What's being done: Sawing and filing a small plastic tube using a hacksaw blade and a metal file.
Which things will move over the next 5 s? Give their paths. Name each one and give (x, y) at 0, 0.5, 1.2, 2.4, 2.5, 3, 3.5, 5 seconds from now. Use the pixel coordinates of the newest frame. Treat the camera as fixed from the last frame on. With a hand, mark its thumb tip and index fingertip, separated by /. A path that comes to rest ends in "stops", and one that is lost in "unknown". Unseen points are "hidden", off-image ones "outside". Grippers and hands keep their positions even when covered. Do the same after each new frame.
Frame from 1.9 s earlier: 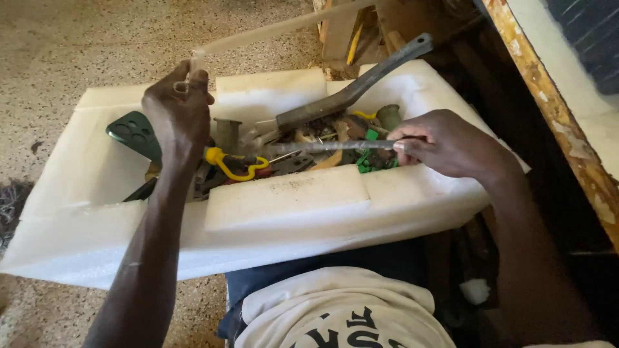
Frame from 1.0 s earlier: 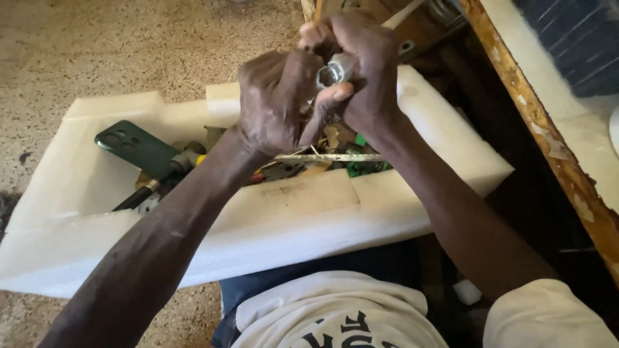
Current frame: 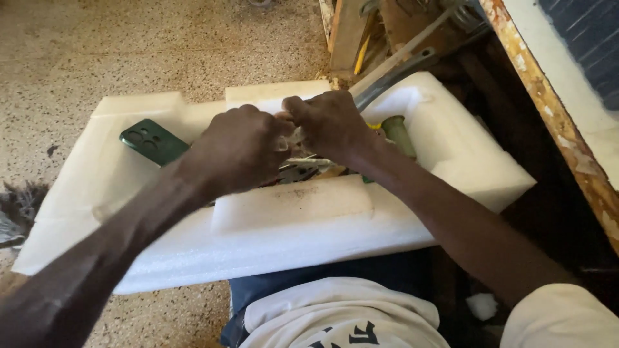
long translucent plastic tube: (387, 66) (387, 59) (367, 56) (370, 58) (375, 50) (381, 46) (362, 47) (366, 70)
bunch of short clear plastic tubes: (287, 141) (270, 127) (255, 133) (228, 131) (226, 125) (233, 107) (222, 109) (250, 30)
left hand: (285, 158)/(296, 144) (295, 126)/(304, 142) (267, 137)/(269, 104) (267, 145)/(269, 153) (274, 144)/(259, 167) (271, 105)/(263, 77) (254, 102)/(247, 138) (271, 28)/(279, 45)
right hand: (299, 126)/(290, 114) (278, 88)/(291, 89) (271, 110)/(251, 86) (259, 123)/(240, 93) (270, 117)/(239, 85) (265, 56)/(263, 50) (250, 73)/(245, 56) (258, 107)/(261, 119)

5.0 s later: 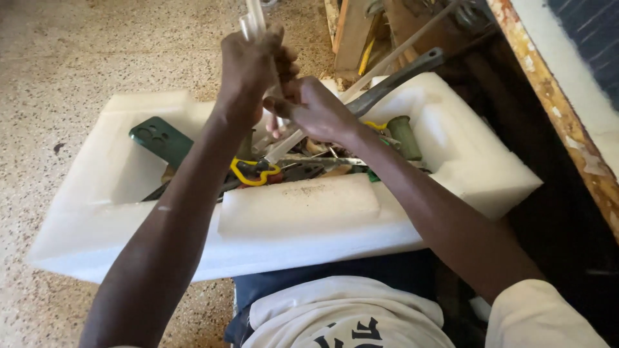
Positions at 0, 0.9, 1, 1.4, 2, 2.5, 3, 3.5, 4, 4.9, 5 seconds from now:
hacksaw blade: (329, 161) (329, 161) (329, 161) (329, 161) (329, 161) (329, 161) (329, 161) (350, 159) (378, 183) (284, 79) (285, 80)
long translucent plastic tube: (372, 73) (384, 52) (405, 50) (469, 95) (404, 83) stops
bunch of short clear plastic tubes: (257, 34) (288, 80) (297, 90) (302, 104) (296, 101) (289, 108) (296, 112) (289, 102) (273, 94) (279, 109) (279, 108)
left hand: (278, 32)/(286, 49) (314, 95)/(320, 102) (320, 99)/(330, 107) (325, 115)/(318, 134) (299, 119)/(299, 116) (299, 125)/(296, 129) (295, 126)/(296, 131) (291, 113)/(289, 104) (277, 105)/(284, 96) (292, 110)/(288, 121) (292, 113)/(291, 118)
right hand: (265, 109)/(267, 121) (352, 76)/(352, 72) (362, 80)/(365, 78) (441, 139)/(445, 123) (445, 111)/(425, 89) (440, 149)/(453, 200) (518, 187)/(515, 189) (382, 163)/(380, 148) (464, 199)/(455, 193) (269, 90)/(281, 91) (274, 90)/(285, 91)

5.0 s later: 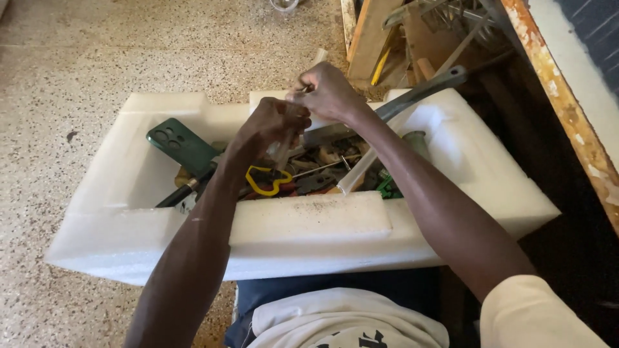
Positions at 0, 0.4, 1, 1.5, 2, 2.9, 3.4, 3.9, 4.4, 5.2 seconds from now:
hacksaw blade: (302, 91) (269, 76) (321, 83) (312, 96) (305, 98) (307, 98) (304, 97) (318, 111) (311, 107) (308, 100)
bunch of short clear plastic tubes: (294, 118) (297, 112) (297, 102) (298, 102) (298, 103) (303, 104) (301, 100) (300, 101) (298, 103) (304, 102)
left hand: (306, 124)/(305, 129) (306, 111)/(307, 114) (296, 123)/(296, 106) (298, 112)/(294, 99) (287, 120)/(285, 115) (297, 114)/(290, 107) (295, 111)/(286, 103) (290, 112)/(290, 103) (295, 112)/(294, 103) (294, 114)/(295, 108)
right hand: (290, 99)/(301, 101) (294, 99)/(293, 101) (316, 88)/(308, 94) (334, 122)/(331, 133) (320, 123)/(318, 117) (327, 119)/(311, 109) (323, 115)/(311, 99) (345, 131)/(329, 112) (340, 128)/(322, 110) (324, 116)/(313, 104)

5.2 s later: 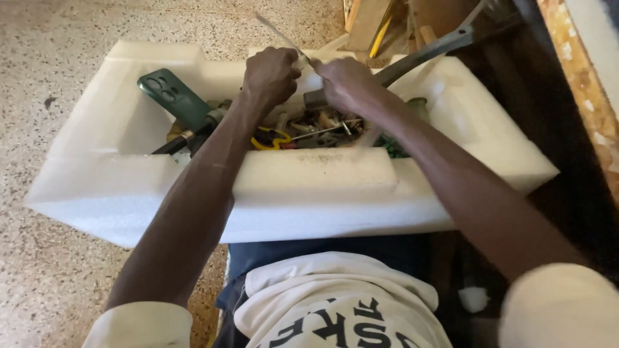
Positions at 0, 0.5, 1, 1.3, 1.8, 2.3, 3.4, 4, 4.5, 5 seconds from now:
hacksaw blade: (308, 59) (310, 65) (308, 66) (307, 66) (301, 61) (309, 64) (312, 75) (308, 66) (313, 71) (311, 72)
bunch of short clear plastic tubes: (303, 63) (298, 64) (297, 65) (295, 65) (293, 63) (294, 58) (294, 68) (290, 60) stops
left hand: (292, 76)/(292, 70) (295, 76)/(293, 63) (288, 75)/(290, 60) (282, 76)/(291, 58) (284, 75)/(292, 57) (286, 74)/(290, 60) (289, 74)/(286, 58) (293, 75)/(286, 57) (295, 72)/(288, 59) (294, 67)/(285, 66)
right hand: (323, 77)/(312, 65) (336, 83)/(318, 71) (333, 85)/(317, 69) (337, 88)/(319, 72) (329, 80)/(312, 69) (331, 85)/(316, 71) (334, 97)/(318, 78) (336, 92)/(316, 76) (336, 92)/(329, 86) (337, 88)/(314, 69)

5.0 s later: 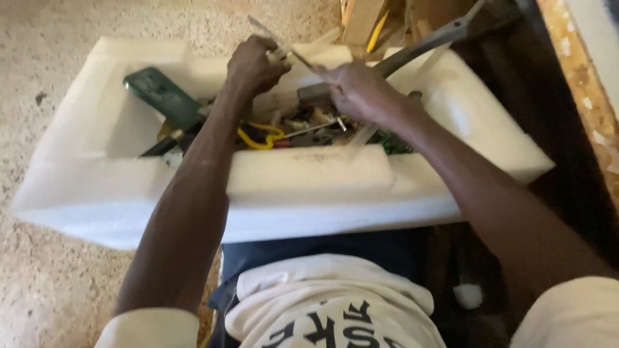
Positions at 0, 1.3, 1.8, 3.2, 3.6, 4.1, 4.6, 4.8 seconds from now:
hacksaw blade: (308, 64) (274, 39) (272, 36) (282, 41) (329, 16) (274, 109) stops
bunch of short clear plastic tubes: (286, 55) (275, 51) (277, 50) (284, 56) (276, 51) (210, 4) (284, 50) (285, 56)
left hand: (290, 58)/(281, 57) (284, 60)/(277, 63) (285, 61)/(278, 64) (288, 68)/(286, 69) (278, 64)/(276, 53) (221, 9)/(217, 35) (285, 60)/(278, 71) (293, 71)/(286, 76)
right hand: (334, 81)/(311, 61) (300, 58)/(288, 51) (314, 67)/(296, 60) (308, 66)/(295, 61) (332, 38)/(332, 10) (315, 110)/(315, 117) (320, 69)/(330, 59) (316, 67)/(318, 38)

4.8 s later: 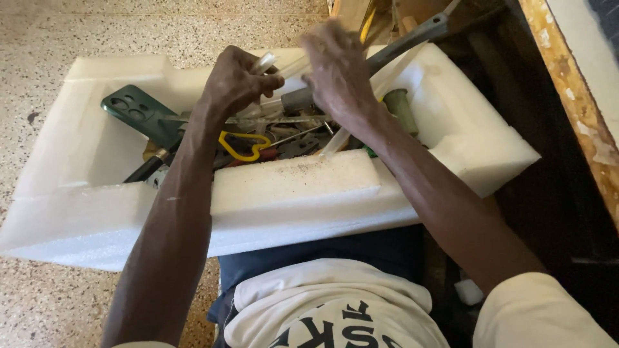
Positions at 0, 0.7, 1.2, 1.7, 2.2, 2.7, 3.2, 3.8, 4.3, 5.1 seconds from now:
long translucent plastic tube: (397, 66) (439, 65) (454, 70) (513, 105) (520, 113) (525, 124) (506, 114) (497, 104) stops
bunch of short clear plastic tubes: (271, 68) (269, 73) (271, 74) (270, 75) (270, 74) (272, 74) (273, 75) (273, 79) (280, 78) (252, 54)
left hand: (280, 81)/(274, 87) (274, 93)/(272, 90) (273, 94)/(269, 91) (271, 94)/(267, 94) (271, 94)/(267, 94) (273, 96)/(272, 91) (274, 94)/(271, 95) (273, 95)/(269, 99) (280, 92)/(279, 95) (254, 62)/(250, 72)
right hand: (303, 75)/(303, 47) (366, 113)/(366, 78) (424, 129)/(433, 74) (504, 167)/(526, 121) (529, 215)/(528, 181) (548, 261)/(564, 222) (531, 265)/(535, 252) (503, 243)/(514, 233) (364, 115)/(360, 89) (305, 92)/(295, 93)

